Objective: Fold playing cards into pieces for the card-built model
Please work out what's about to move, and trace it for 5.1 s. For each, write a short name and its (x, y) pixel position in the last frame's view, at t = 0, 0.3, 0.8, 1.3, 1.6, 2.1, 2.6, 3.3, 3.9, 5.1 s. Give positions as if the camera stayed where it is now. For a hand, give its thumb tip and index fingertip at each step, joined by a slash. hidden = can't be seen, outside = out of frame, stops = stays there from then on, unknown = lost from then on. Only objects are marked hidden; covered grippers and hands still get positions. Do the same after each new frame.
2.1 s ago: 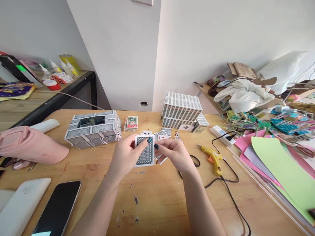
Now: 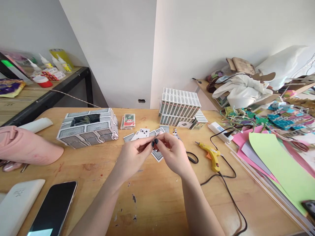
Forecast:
six of spades playing card: (152, 142) (153, 145) (154, 152) (157, 152) (156, 149) (143, 138) (137, 135) (138, 137) (143, 143) (142, 143)
black-handled scissors: (191, 159) (191, 159) (191, 159) (191, 159) (191, 159) (191, 159) (179, 156) (169, 154) (162, 160) (161, 162)
left hand: (154, 144)/(157, 136) (150, 141)/(154, 136) (146, 134)/(150, 147) (158, 142)/(154, 148) (150, 136)/(151, 145) (141, 132)/(140, 130) (141, 137)/(136, 132) (141, 140)/(142, 137) (144, 140)/(142, 134) (143, 140)/(142, 133)
right hand: (157, 143)/(154, 145) (163, 139)/(160, 136) (162, 139)/(157, 139) (162, 137)/(158, 138) (162, 135)/(159, 136) (172, 141)/(170, 141) (184, 163)/(186, 158) (176, 164)/(171, 167) (171, 175)/(162, 180) (170, 184)/(163, 185)

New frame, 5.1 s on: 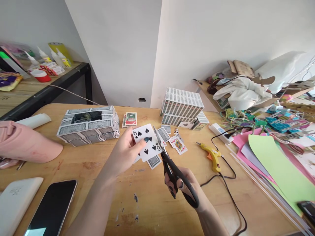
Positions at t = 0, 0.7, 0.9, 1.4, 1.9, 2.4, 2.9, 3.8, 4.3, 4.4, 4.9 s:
six of spades playing card: hidden hidden hidden hidden hidden hidden hidden (165, 149) (159, 148) (156, 146) (140, 152)
black-handled scissors: (167, 161) (172, 157) (169, 163) (168, 162) (168, 161) (167, 161) (171, 162) (174, 165) (182, 155) (182, 160) (182, 161)
left hand: (149, 139)/(147, 132) (152, 140)/(150, 133) (150, 139)/(149, 133) (150, 139)/(149, 132) (151, 140)/(150, 132) (151, 140)/(149, 134) (150, 141)/(150, 135) (156, 146)/(156, 141) (154, 145)/(156, 140) (153, 145)/(154, 139) (142, 146)/(140, 147)
right hand: (176, 184)/(167, 185) (181, 179)/(164, 180) (183, 190)/(168, 189) (181, 188)/(168, 189) (175, 186)/(169, 188) (171, 184)/(168, 188) (182, 187)/(164, 186) (172, 183)/(169, 187) (181, 165)/(184, 171) (186, 169)/(187, 167) (185, 161)/(182, 161)

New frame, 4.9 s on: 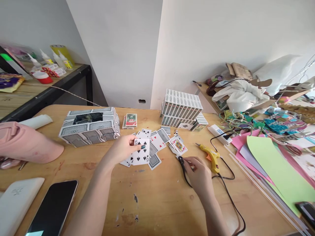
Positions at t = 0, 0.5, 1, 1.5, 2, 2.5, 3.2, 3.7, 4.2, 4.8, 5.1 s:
six of spades playing card: (141, 151) (165, 156) stops
black-handled scissors: (181, 161) (194, 166) stops
ace of clubs playing card: (145, 134) (145, 134) (145, 136) (150, 142) (180, 119) (152, 128) (148, 131) (150, 131) (149, 133) (148, 136) (146, 137)
four of spades playing card: (139, 135) (139, 135) (134, 145) (135, 142) (146, 129) (142, 125) (142, 121) (145, 122) (147, 123) (148, 125) (146, 126)
left hand: (142, 146)/(140, 148) (137, 151)/(134, 142) (135, 146)/(134, 147) (134, 135)/(135, 133) (138, 130)/(137, 127) (148, 135)/(146, 127) (143, 133)/(142, 129) (144, 132)/(143, 127) (143, 136)/(142, 130) stops
right hand: (184, 161)/(182, 161) (171, 156)/(171, 161) (148, 138)/(152, 141) (151, 138)/(153, 138) (185, 121)/(184, 127) (156, 129)/(157, 120) (154, 130)/(153, 129) (155, 130)/(155, 129) (155, 130)/(153, 129) (154, 132)/(152, 131) (153, 133)/(151, 132)

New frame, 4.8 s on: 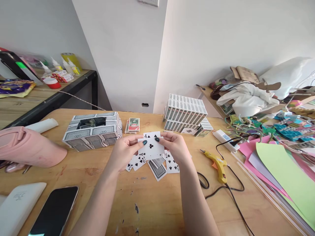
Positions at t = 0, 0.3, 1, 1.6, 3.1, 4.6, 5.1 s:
ace of clubs playing card: (151, 146) (150, 146) (149, 147) (149, 137) (147, 144) stops
four of spades playing card: (151, 134) (150, 135) (149, 136) (144, 128) (157, 141) stops
left hand: (146, 143)/(145, 137) (145, 143)/(144, 137) (144, 143)/(144, 137) (142, 136)/(140, 134) (143, 142)/(144, 137) stops
right hand: (157, 138)/(155, 137) (156, 140)/(154, 138) (156, 140)/(153, 137) (155, 139)/(153, 138) (153, 141)/(152, 143) stops

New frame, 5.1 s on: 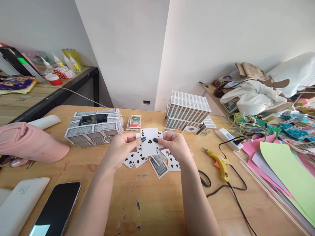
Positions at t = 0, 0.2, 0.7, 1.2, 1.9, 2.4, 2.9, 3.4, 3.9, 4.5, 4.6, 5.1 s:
ace of clubs playing card: (150, 142) (152, 141) (153, 140) (153, 140) (151, 141) (150, 141) (153, 138) (150, 140) (149, 139) (152, 139) (153, 139) (154, 136)
four of spades playing card: (160, 138) (141, 142) (143, 141) (164, 139) (162, 139) (160, 138) (146, 137) (161, 136) (158, 138) (159, 134) (161, 132) (157, 133)
left hand: (145, 139)/(146, 134) (140, 138)/(144, 134) (144, 141)/(147, 134) (150, 139)/(150, 133) (148, 138)/(146, 140) (144, 135)/(142, 143) (140, 130)/(145, 142) (147, 135)/(140, 146) (145, 139)/(138, 149) (149, 141)/(151, 142) (147, 140)/(150, 141) (150, 142)/(153, 141)
right hand: (155, 139)/(155, 141) (158, 139)/(157, 141) (159, 138)/(158, 140) (159, 138)/(159, 142) (156, 139)/(159, 143) (154, 140)/(158, 143) (158, 138)/(162, 141) (154, 140)/(159, 143) (158, 139)/(151, 138) (158, 137)/(155, 130) (161, 137)/(157, 127) (159, 135)/(154, 133)

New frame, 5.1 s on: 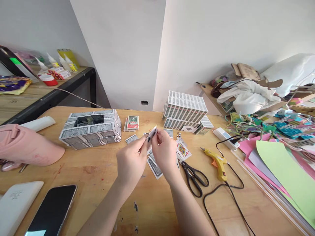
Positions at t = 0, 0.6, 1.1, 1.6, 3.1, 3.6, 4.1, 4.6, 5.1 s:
ace of clubs playing card: (151, 136) (151, 138) (146, 136) (146, 135) (146, 136) (138, 142) (135, 144) (149, 134) (149, 144)
four of spades playing card: (154, 134) (153, 135) (152, 135) (153, 132) (152, 133) (129, 137) (125, 138) (155, 131) (153, 138)
left hand: (147, 142)/(150, 141) (146, 142)/(149, 139) (140, 139)/(138, 150) (141, 138)/(136, 152) (144, 136)/(143, 139) (142, 136)/(129, 130) (138, 136)/(128, 132) (145, 133)/(141, 130) (144, 140)/(148, 141)
right hand: (156, 135)/(152, 134) (156, 134)/(151, 139) (154, 137)/(148, 137) (155, 138)/(150, 140) (153, 134)/(155, 140) (144, 144)/(144, 150) (145, 148)/(142, 151) (154, 134)/(155, 138) (156, 139)/(150, 130)

